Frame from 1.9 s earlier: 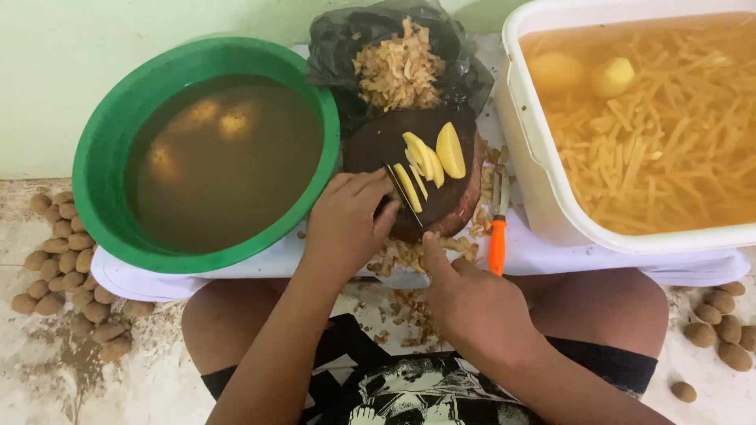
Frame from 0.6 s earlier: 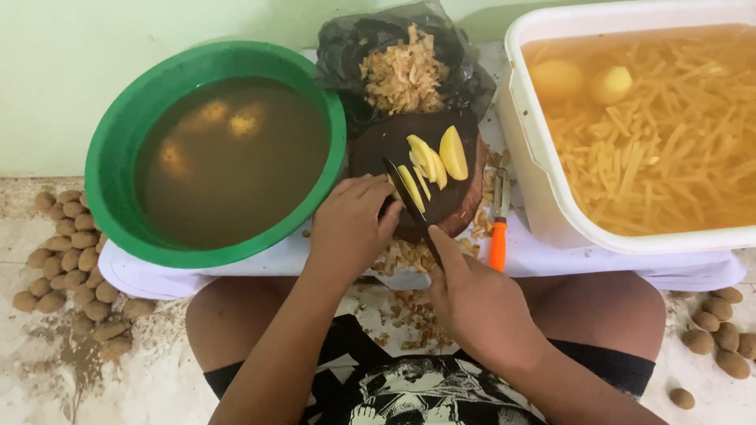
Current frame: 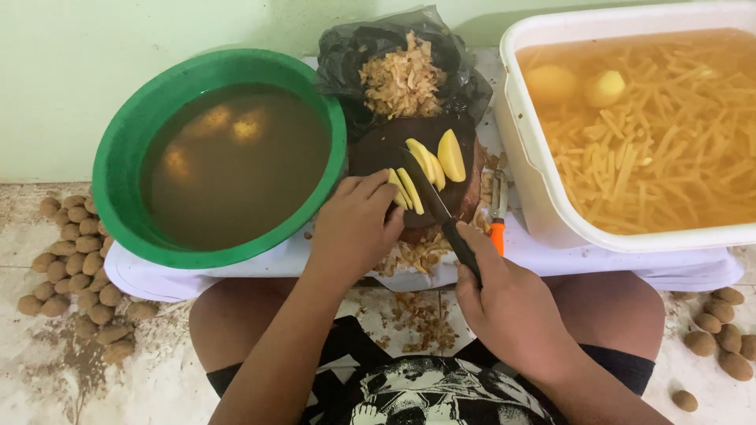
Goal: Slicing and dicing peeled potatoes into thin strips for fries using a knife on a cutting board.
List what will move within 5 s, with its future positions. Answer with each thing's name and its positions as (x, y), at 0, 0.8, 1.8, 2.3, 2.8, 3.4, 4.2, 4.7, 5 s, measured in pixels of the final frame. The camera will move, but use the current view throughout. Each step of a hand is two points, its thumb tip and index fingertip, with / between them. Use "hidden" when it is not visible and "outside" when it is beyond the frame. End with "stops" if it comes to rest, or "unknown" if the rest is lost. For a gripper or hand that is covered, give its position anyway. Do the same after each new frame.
black-handled kitchen knife: (441, 213) (450, 214) (417, 233) (432, 220) (426, 220) stops
peeled potato piece, cut into thin slices: (399, 189) (400, 191) (376, 205) (397, 197) stops
left hand: (398, 208)/(394, 193) (410, 212)/(399, 177) (385, 227)/(367, 184) (408, 218)/(391, 185) (401, 213)/(391, 188) stops
right hand: (460, 275)/(461, 226) (472, 275)/(474, 225) (443, 291)/(437, 247) (455, 274)/(449, 229) (451, 273)/(441, 232) stops

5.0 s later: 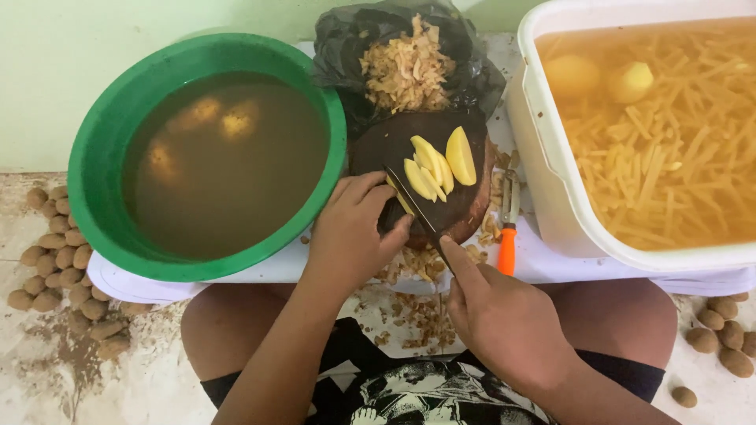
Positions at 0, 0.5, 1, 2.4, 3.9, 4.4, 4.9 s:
black-handled kitchen knife: (429, 224) (421, 215) (425, 225) (421, 208) (522, 173) (514, 181) (511, 185)
peeled potato piece, cut into thin slices: (399, 197) (398, 198) (396, 197) (401, 188) (421, 182) (422, 178) (422, 186)
left hand: (406, 220)/(397, 188) (407, 217)/(393, 190) (402, 218)/(389, 189) (402, 220)/(384, 188) (437, 202)/(409, 153) (432, 199)/(420, 156) (399, 179)/(417, 185)
right hand: (459, 286)/(447, 242) (444, 276)/(439, 226) (455, 284)/(444, 237) (469, 271)/(441, 224) (548, 254)/(544, 203) (537, 259)/(537, 210) (535, 260)/(533, 212)

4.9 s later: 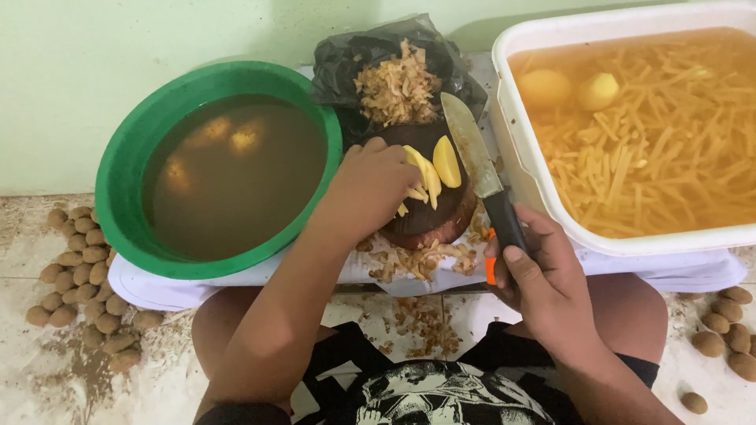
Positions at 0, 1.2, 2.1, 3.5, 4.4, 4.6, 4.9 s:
black-handled kitchen knife: (488, 185) (496, 190) (495, 191) (427, 222) (434, 207) (438, 204) (442, 206)
peeled potato piece, cut into thin slices: (411, 191) (399, 195) (414, 192) (412, 184) stops
flat peeled potato slice: (418, 165) (418, 165) (423, 167) (383, 203) (391, 193) (386, 175) (390, 194)
left hand: (391, 186)/(408, 191) (366, 206)/(373, 206) (374, 155)/(400, 160) (372, 212)/(375, 213) (377, 193)/(383, 195) (383, 191)/(382, 176) (374, 204)/(384, 192)
right hand: (511, 252)/(509, 210) (519, 258)/(518, 215) (521, 257)/(517, 216) (448, 271)/(445, 229) (460, 261)/(456, 218) (462, 257)/(462, 216) (466, 260)/(467, 219)

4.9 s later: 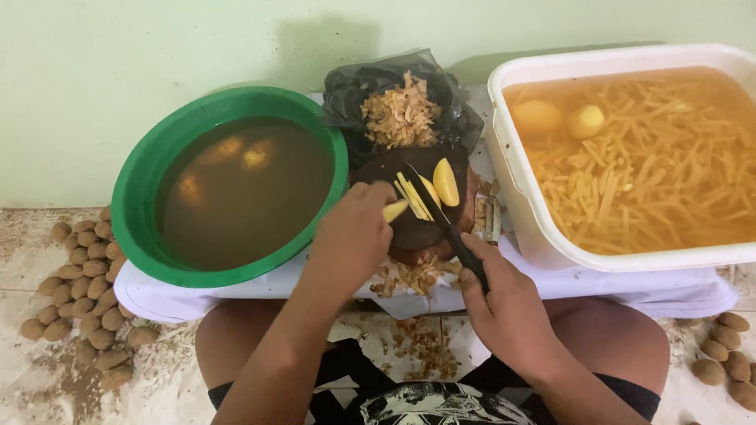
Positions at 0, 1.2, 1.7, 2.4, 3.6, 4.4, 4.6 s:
black-handled kitchen knife: (443, 222) (418, 234) (416, 234) (415, 233) (417, 231) (414, 238) (412, 237)
left hand: (378, 219)/(388, 208) (393, 226)/(391, 216) (393, 226)/(388, 217) (394, 226)/(388, 210) (393, 226)/(384, 210) (385, 224)/(382, 216) (385, 224)/(382, 216)
right hand: (465, 274)/(466, 235) (442, 291)/(436, 248) (441, 289)/(435, 247) (437, 289)/(430, 249) (436, 286)/(435, 247) (443, 297)/(435, 260) (440, 295)/(432, 256)

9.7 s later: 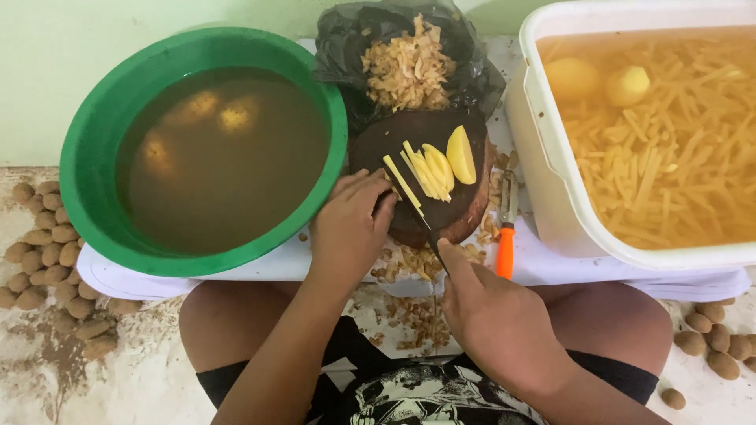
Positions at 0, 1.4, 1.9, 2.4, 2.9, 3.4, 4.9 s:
flat peeled potato slice: (393, 187) (393, 189) (385, 201) (383, 199) (386, 195) stops
left hand: (391, 199)/(389, 188) (386, 208)/(405, 188) (377, 208)/(392, 205) (377, 207)/(390, 202) (394, 229)/(393, 191) (404, 223)/(378, 173) (399, 220)/(386, 185)
right hand: (454, 287)/(446, 245) (476, 284)/(444, 246) (473, 284)/(450, 246) (453, 283)/(449, 236) (463, 277)/(462, 232) (463, 283)/(463, 238) (446, 283)/(444, 238)

